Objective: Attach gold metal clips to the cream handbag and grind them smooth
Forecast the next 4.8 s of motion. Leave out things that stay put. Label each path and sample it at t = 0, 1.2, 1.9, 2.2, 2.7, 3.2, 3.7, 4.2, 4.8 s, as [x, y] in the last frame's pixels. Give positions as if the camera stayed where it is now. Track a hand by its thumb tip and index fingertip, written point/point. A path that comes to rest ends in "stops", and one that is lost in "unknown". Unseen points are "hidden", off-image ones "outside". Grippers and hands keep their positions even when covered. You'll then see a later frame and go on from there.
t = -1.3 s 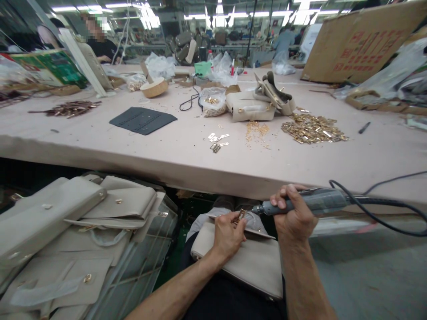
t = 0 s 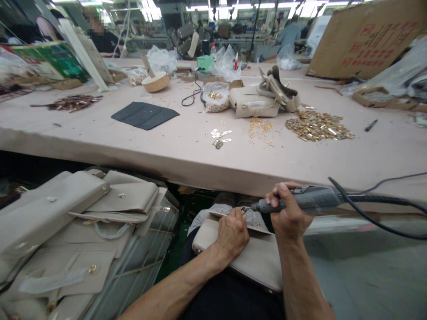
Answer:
grey corded rotary tool: [302, 200] [270, 195] [270, 195] [270, 195] [296, 196] [316, 195] [292, 185] [265, 197] [261, 196]
left hand: [244, 216]/[243, 216] [241, 221]/[242, 217] [239, 223]/[242, 217] [239, 224]/[242, 217] [242, 218]/[243, 218] stops
right hand: [281, 186]/[285, 189] [245, 190]/[252, 189] [248, 186]/[254, 189] [248, 186]/[254, 188] [269, 181]/[274, 184] [294, 179]/[302, 182] [266, 187]/[274, 185] [251, 208]/[255, 203] [250, 207]/[253, 204]

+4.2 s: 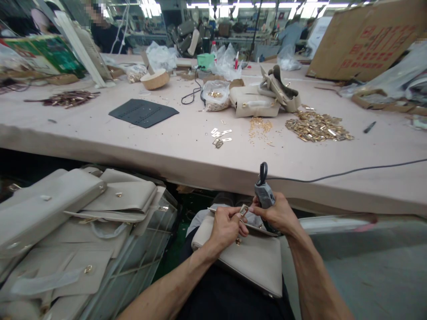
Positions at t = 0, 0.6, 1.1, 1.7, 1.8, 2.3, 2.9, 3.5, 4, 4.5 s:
grey corded rotary tool: [265, 197] [261, 196] [261, 195] [278, 192] [307, 194] [291, 199] [286, 199] [275, 195] [328, 197] [350, 188]
left hand: [244, 215]/[250, 219] [242, 216]/[248, 221] [243, 215]/[247, 221] [245, 211]/[245, 219] [244, 213]/[245, 219] [243, 215]/[245, 222] [242, 214]/[245, 221] [243, 219]/[246, 229] [242, 213]/[246, 221] [240, 217]/[244, 213]
right hand: [251, 208]/[255, 203] [250, 207]/[253, 204] [249, 206]/[253, 204] [257, 193]/[263, 193] [278, 184]/[284, 187] [260, 187]/[265, 191] [257, 188]/[261, 193] [249, 189]/[254, 193] [295, 184]/[300, 186] [321, 176]/[328, 183]

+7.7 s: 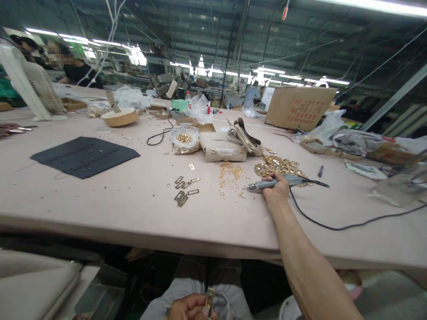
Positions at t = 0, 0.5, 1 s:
grey corded rotary tool: [275, 182] [275, 182] [288, 192]
right hand: [278, 169]/[277, 175] [275, 170]/[277, 175] [289, 179]/[292, 183]

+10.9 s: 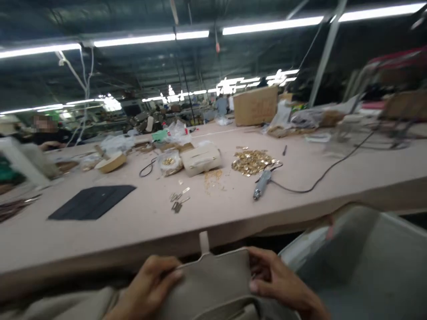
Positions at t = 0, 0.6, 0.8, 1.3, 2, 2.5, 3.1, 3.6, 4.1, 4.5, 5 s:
cream handbag: [217, 292] [218, 316] [218, 319] [218, 315] [216, 313] [230, 302] [226, 286] [223, 276] [222, 282] [221, 288] [226, 304]
small gold metal clip: hidden hidden hidden hidden hidden hidden hidden hidden [238, 177] [233, 189] [224, 203]
right hand: [258, 284]/[242, 256] [231, 275]/[228, 265] [229, 273]/[225, 270] [229, 268]/[225, 265] [231, 269]/[228, 265] [239, 278]/[232, 274] [239, 250]/[237, 244] [247, 176]/[246, 177] [241, 179]/[240, 180] [235, 190]/[234, 189] [222, 210]/[221, 203]

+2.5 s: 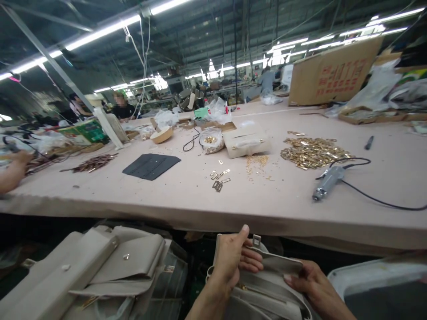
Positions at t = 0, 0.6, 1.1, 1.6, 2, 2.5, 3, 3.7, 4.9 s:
cream handbag: [264, 289] [261, 271] [257, 261] [253, 264] [251, 267] [255, 285] [250, 296] [250, 302] [246, 301]
small gold metal clip: hidden hidden hidden [293, 167] [283, 179] [278, 194] [254, 252] [253, 261] [250, 268]
left hand: [246, 225]/[252, 245] [254, 243]/[247, 241] [254, 250]/[243, 248] unknown
right hand: [288, 279]/[276, 270] [290, 250]/[285, 241] [307, 168]/[304, 169] [298, 170]/[295, 172] [287, 182]/[285, 180] [275, 201]/[273, 193] [257, 257]/[255, 248] [254, 259]/[256, 250] [251, 262]/[249, 258]

